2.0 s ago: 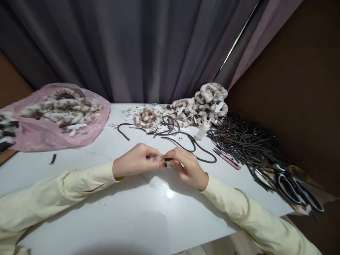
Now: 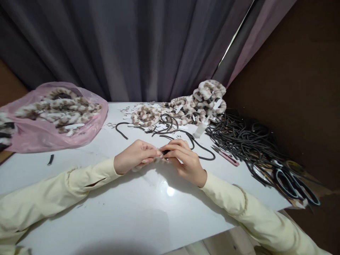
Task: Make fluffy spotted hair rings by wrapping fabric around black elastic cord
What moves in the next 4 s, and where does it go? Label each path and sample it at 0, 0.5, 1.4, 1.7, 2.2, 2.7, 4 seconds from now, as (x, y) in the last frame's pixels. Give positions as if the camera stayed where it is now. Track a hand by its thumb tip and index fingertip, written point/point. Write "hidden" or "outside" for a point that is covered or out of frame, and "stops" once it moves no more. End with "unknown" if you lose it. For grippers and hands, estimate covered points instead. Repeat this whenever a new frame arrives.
fluffy spotted ring with black cord wrap: (158, 160) (162, 161) (161, 161) (161, 162) (163, 164) (164, 163) (167, 165)
left hand: (162, 152)/(152, 159) (161, 155)/(151, 165) (161, 159)/(160, 167) (160, 159)/(153, 170) (163, 154)/(157, 164) (163, 155)/(158, 164) (164, 161)/(161, 168)
right hand: (170, 156)/(165, 160) (171, 154)/(167, 161) (168, 160)/(162, 159) (174, 160)/(163, 160) (169, 158)/(161, 152) (170, 155)/(171, 144) (179, 136)/(177, 147)

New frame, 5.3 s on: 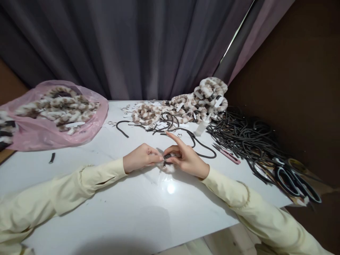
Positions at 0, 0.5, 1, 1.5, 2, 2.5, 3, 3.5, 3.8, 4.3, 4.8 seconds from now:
fluffy spotted ring with black cord wrap: (165, 166) (153, 159) (154, 158) (154, 157) (152, 159) (152, 163) (151, 163) (161, 169) (151, 171) (151, 172) (152, 173)
left hand: (167, 159)/(159, 166) (169, 141)/(169, 140) (168, 135)/(168, 140) (166, 137)/(165, 142) (164, 138)/(167, 141) (168, 137)/(163, 145) (160, 131)/(156, 138) (171, 158)/(167, 161) (168, 154)/(164, 164) (164, 156)/(161, 167) (165, 154)/(154, 163)
right hand: (169, 160)/(166, 133) (171, 160)/(166, 135) (171, 159)/(165, 133) (170, 159)/(165, 134) (170, 158)/(164, 135) (169, 159)/(159, 137) (167, 159)/(160, 138) (171, 159)/(164, 139) (169, 158)/(165, 143) (169, 158)/(164, 144) (168, 155)/(161, 157)

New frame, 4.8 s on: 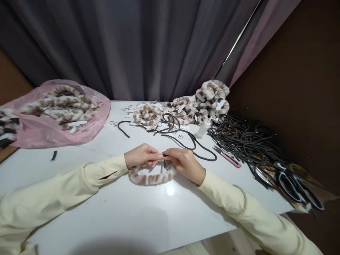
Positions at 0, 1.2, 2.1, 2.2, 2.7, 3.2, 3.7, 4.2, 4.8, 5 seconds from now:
fluffy spotted ring with black cord wrap: (152, 174) (152, 178) (152, 178) (152, 178) (154, 171) (156, 171) (156, 172) (158, 172) (160, 173) (160, 173)
left hand: (166, 156)/(154, 164) (165, 158)/(151, 164) (166, 156)/(156, 163) (165, 156)/(155, 163) (164, 150)/(158, 160) (163, 153)/(155, 164) (164, 150)/(161, 160) (162, 157)/(158, 165) (160, 161)/(162, 163) (161, 159)/(162, 163)
right hand: (168, 156)/(162, 158) (169, 161)/(161, 160) (169, 159)/(163, 158) (169, 159)/(162, 157) (163, 160)/(173, 162) (167, 157)/(169, 161) (173, 159)/(175, 167) (172, 160)/(168, 152) (170, 159)/(164, 160) (167, 159)/(164, 156)

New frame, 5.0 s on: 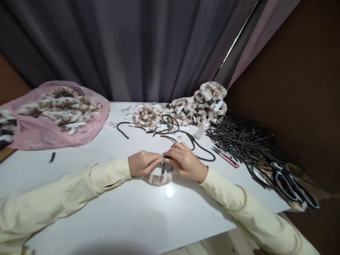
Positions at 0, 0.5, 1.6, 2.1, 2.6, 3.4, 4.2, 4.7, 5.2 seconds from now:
left hand: (161, 160)/(162, 164) (162, 159)/(162, 163) (161, 155)/(159, 162) (162, 154)/(160, 162) (162, 154)/(161, 161) (162, 155)/(164, 153) (164, 155)/(164, 160) (164, 154)/(154, 159) (161, 152)/(155, 154)
right hand: (166, 160)/(163, 157) (168, 159)/(163, 155) (166, 158)/(162, 153) (166, 155)/(164, 148) (166, 155)/(163, 152) (166, 156)/(165, 155) (167, 156)/(166, 155) (166, 157)/(163, 149) (174, 157)/(167, 148)

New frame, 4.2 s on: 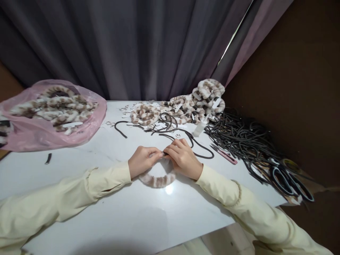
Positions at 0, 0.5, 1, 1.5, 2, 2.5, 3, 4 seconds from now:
fluffy spotted ring with black cord wrap: (157, 175) (156, 175) (155, 167) (155, 166) (153, 171) (153, 171) (153, 170) (158, 169)
left hand: (163, 154)/(163, 159) (163, 152)/(152, 157) (160, 151)/(154, 152) (160, 150)/(158, 154) (157, 148)/(152, 150) (157, 148)/(153, 151) (160, 151)/(160, 156) (160, 157)/(161, 161)
right hand: (166, 154)/(164, 154) (164, 155)/(162, 147) (172, 155)/(165, 146) (173, 149)/(169, 146) (168, 155)/(163, 154) (164, 155)/(162, 154) (172, 154)/(165, 157) (171, 153)/(166, 141)

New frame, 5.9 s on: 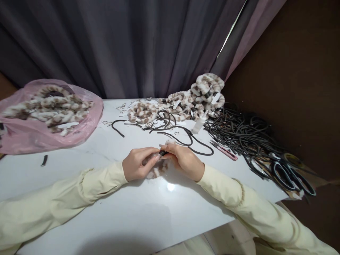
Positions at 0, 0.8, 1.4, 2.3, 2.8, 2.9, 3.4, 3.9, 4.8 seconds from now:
fluffy spotted ring with black cord wrap: (159, 166) (157, 168) (153, 178) (166, 174) (167, 169) (168, 168) (158, 159) (156, 161) (155, 160)
small white glue bottle: (199, 125) (199, 125) (199, 125) (199, 125) (199, 125) (199, 125) (199, 125) (199, 125) (180, 153)
left hand: (157, 157)/(162, 153) (157, 155)/(162, 155) (168, 160)/(160, 162) (165, 153)/(162, 161) (165, 151)/(163, 157) (165, 149)/(163, 154) (163, 143)/(166, 147) (162, 148)/(163, 150) (160, 144)/(162, 147)
right hand: (167, 154)/(162, 151) (167, 153)/(170, 142) (167, 160)/(161, 150) (164, 159)/(167, 164) (167, 153)/(167, 158) (165, 152)/(168, 156) (159, 158)/(165, 171) (181, 142)/(190, 151) (183, 157)/(184, 152)

